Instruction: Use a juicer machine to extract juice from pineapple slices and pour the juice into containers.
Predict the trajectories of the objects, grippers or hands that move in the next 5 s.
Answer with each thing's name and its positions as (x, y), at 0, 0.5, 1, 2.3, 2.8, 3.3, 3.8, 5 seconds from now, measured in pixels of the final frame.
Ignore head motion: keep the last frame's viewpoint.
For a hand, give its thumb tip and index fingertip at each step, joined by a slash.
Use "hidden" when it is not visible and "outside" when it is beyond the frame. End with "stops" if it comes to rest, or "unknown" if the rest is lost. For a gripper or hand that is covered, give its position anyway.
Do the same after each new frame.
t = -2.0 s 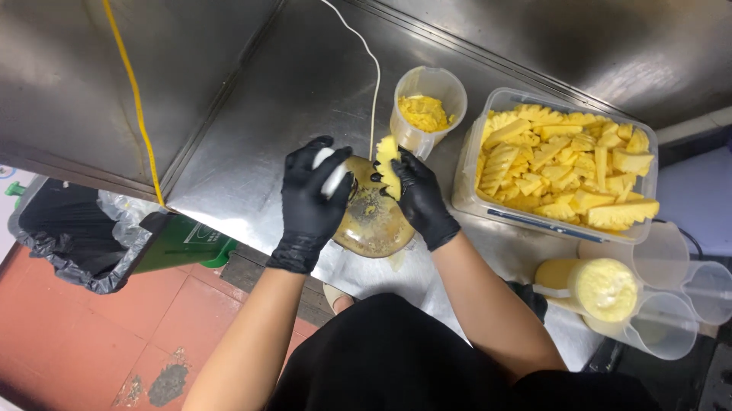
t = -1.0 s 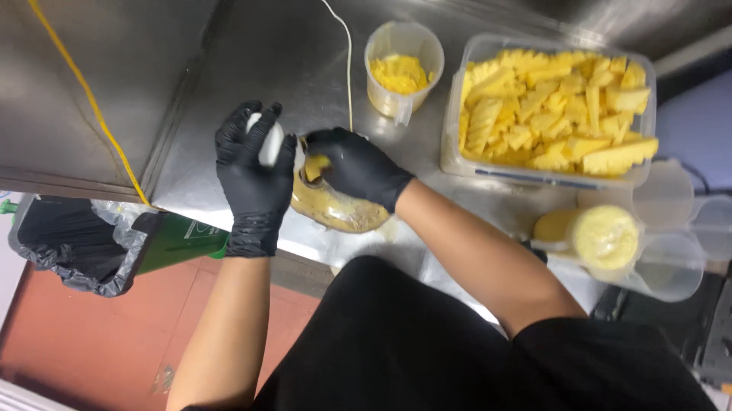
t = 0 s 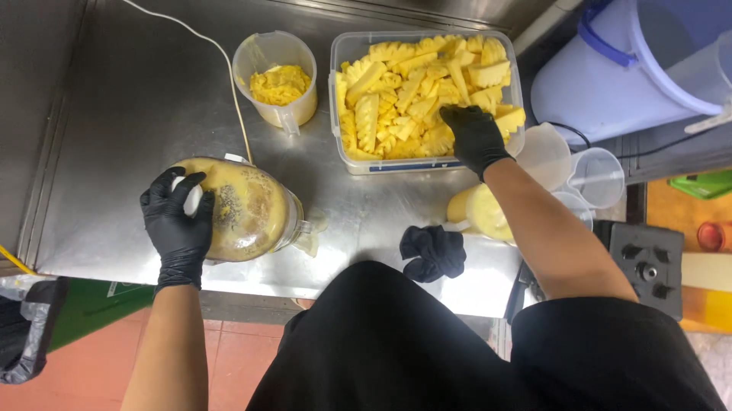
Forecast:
white juicer pusher: (189, 196) (180, 199) (118, 182) (148, 213) (156, 213) (128, 193) (151, 203) (158, 214)
black cleaning cloth: (432, 252) (432, 252) (432, 252) (402, 245) (418, 189) (318, 184) (293, 228) (269, 274)
pineapple slice: hidden (441, 116) (223, 159) hidden hidden hidden hidden hidden
left hand: (211, 195)/(202, 176) (200, 200)/(192, 181) (138, 190)/(116, 161) (169, 218)/(166, 201) (169, 216)/(172, 196) (151, 195)/(140, 173) (168, 201)/(159, 180) (169, 216)/(153, 190)
right hand: (460, 135)/(444, 112) (447, 121)/(439, 108) (238, 168)/(217, 132) (392, 266)/(393, 244) (395, 195)/(409, 175) (313, 206)/(311, 181) (287, 248)/(280, 224) (266, 279)/(266, 258)

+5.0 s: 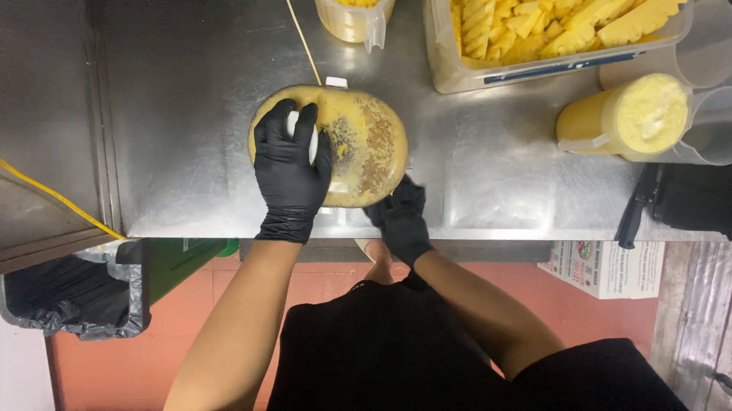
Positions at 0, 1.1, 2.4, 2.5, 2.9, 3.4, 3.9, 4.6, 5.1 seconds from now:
white juicer pusher: (303, 136) (292, 144) (334, 114) stops
black cleaning cloth: (396, 202) (379, 233) (363, 203) (357, 200) (282, 181) (185, 1) (273, 189) (286, 167) (272, 180)
left hand: (322, 136)/(310, 103) (321, 147)/(318, 117) (333, 232)/(324, 209) (334, 227)/(323, 198) (282, 194)/(280, 177) (220, 21)/outside (259, 190)/(267, 178) (290, 189)/(301, 167) (304, 187)/(288, 170)
right hand: (378, 209)/(376, 187) (385, 220)/(376, 222) (354, 210)/(357, 194) (347, 210)/(353, 194) (400, 211)/(388, 202) (524, 298)/(523, 286) (515, 264)/(505, 249) (504, 286)/(493, 277) (517, 281)/(512, 271)

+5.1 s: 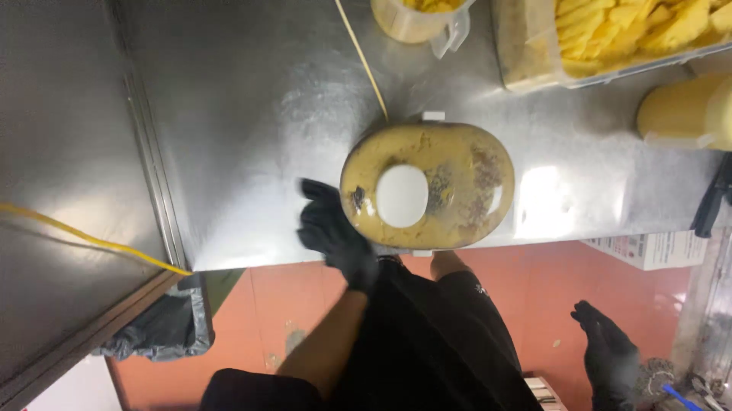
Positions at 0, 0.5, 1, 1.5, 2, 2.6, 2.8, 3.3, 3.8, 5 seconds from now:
white juicer pusher: (401, 195) (401, 195) (401, 195) (401, 195) (401, 195) (385, 197) (361, 218) (360, 181) (380, 185) (379, 190)
black cleaning cloth: (323, 217) (509, 159) (643, 192) (446, 210) (306, 242) stops
pineapple slice: hidden hidden hidden hidden hidden (592, 123) (478, 186) hidden hidden hidden
left hand: (356, 221)/(339, 207) (525, 175)/(541, 153) (679, 204)/(688, 185) (487, 241)/(510, 224) (335, 233)/(304, 219) (443, 206)/(451, 179) (421, 227)/(420, 211) (411, 185)/(408, 155) (439, 182)/(429, 158) (430, 205)/(423, 175)
right hand: (591, 316)/(584, 304) (659, 351)/(651, 340) outside outside (705, 2)/outside (587, 127)/(632, 62) (465, 208)/(478, 160) (692, 127)/(702, 108) (653, 179)/(651, 167) (682, 36)/outside

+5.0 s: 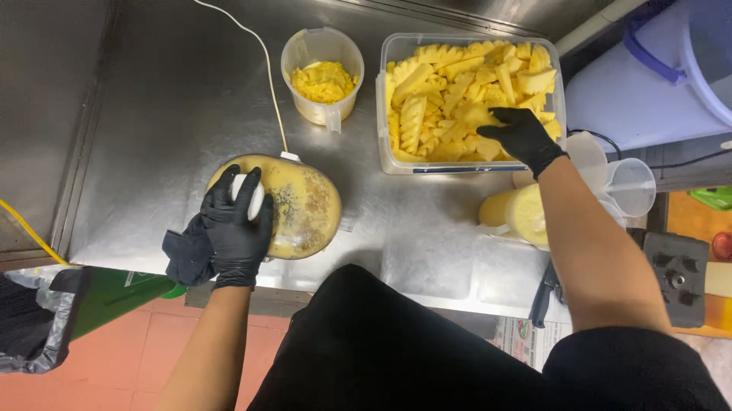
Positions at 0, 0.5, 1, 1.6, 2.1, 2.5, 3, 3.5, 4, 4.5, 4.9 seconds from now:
white juicer pusher: (248, 195) (215, 196) (237, 212) (160, 207) (244, 200) (230, 203) (271, 179) (270, 200) (275, 203) (307, 164) (287, 184)
wide pineapple slice: (480, 118) (271, 154) (258, 178) (245, 212) (269, 211) (256, 212) hidden hidden hidden hidden hidden
narrow pineapple slice: hidden (264, 194) (216, 243) (139, 321) (139, 321) (139, 321) (139, 321) (226, 289) (187, 287) (208, 226) (225, 225)
left hand: (269, 201)/(257, 171) (218, 202)/(186, 167) (220, 222)/(179, 217) (93, 234)/(46, 218) (204, 214)/(156, 192) (200, 216)/(157, 191) (261, 224)/(224, 171) (239, 288)/(220, 298) (204, 290)/(196, 287) (260, 219)/(237, 188) (262, 228)/(241, 210)
right hand: (476, 140)/(481, 120) (274, 175)/(269, 144) (257, 194)/(246, 163) (242, 222)/(224, 189) (277, 223)/(268, 189) (275, 215)/(255, 185) (250, 178)/(240, 157) (216, 237)/(191, 210) (228, 240)/(207, 207) (259, 188)/(232, 140) (243, 203)/(214, 161)

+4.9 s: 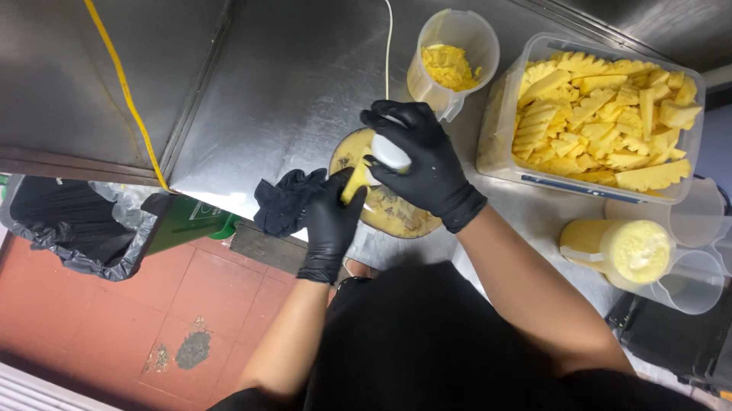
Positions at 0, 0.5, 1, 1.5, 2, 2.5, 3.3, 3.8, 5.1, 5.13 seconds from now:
white juicer pusher: (387, 156) (403, 152) (376, 183) (377, 163) (348, 165) (379, 176) (408, 184) stops
pineapple slice: hidden hidden hidden hidden hidden hidden hidden (634, 171) (482, 179) (482, 177)
left hand: (364, 193)/(350, 170) (362, 193)/(356, 155) (329, 172)/(334, 145) (399, 175)/(402, 132) (354, 172)/(350, 127) (376, 180)/(373, 141) (419, 198)/(432, 169) (415, 193)/(429, 163) (423, 194)/(435, 166) (422, 195)/(433, 167)
right hand: (371, 164)/(365, 117) (390, 156)/(396, 109) (361, 203)/(359, 154) (414, 184)/(430, 131) (404, 200)/(398, 192) (407, 195)/(408, 179) (604, 160)/(640, 137) (652, 174)/(646, 164) (470, 191)/(479, 165) (471, 194)/(479, 169)

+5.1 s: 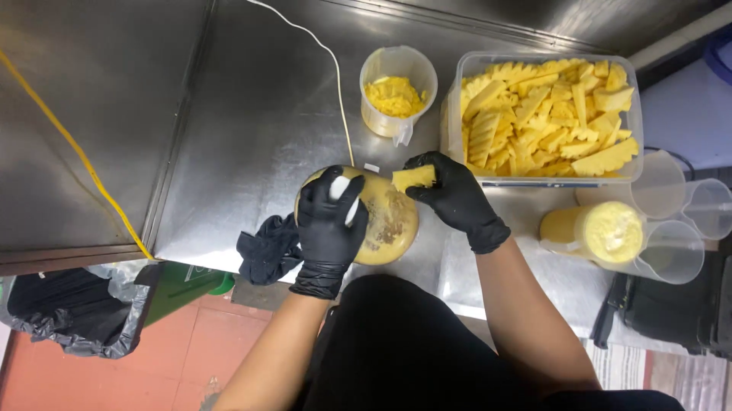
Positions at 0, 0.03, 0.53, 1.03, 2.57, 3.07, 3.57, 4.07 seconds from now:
white juicer pusher: (344, 199) (342, 197) (309, 196) (343, 199) (352, 201) (338, 226) (359, 210) (362, 216)
pineapple slice: (414, 178) (415, 177) (360, 197) hidden hidden hidden hidden hidden
left hand: (360, 204)/(362, 176) (359, 205)/(361, 178) (331, 199)/(324, 171) (359, 208)/(363, 182) (361, 206)/(363, 181) (349, 221)/(342, 194) (378, 216)/(385, 191) (378, 224)/(379, 199)
right hand: (406, 192)/(409, 166) (408, 194)/(411, 169) (356, 212)/(356, 178) (536, 168)/(535, 158) unknown

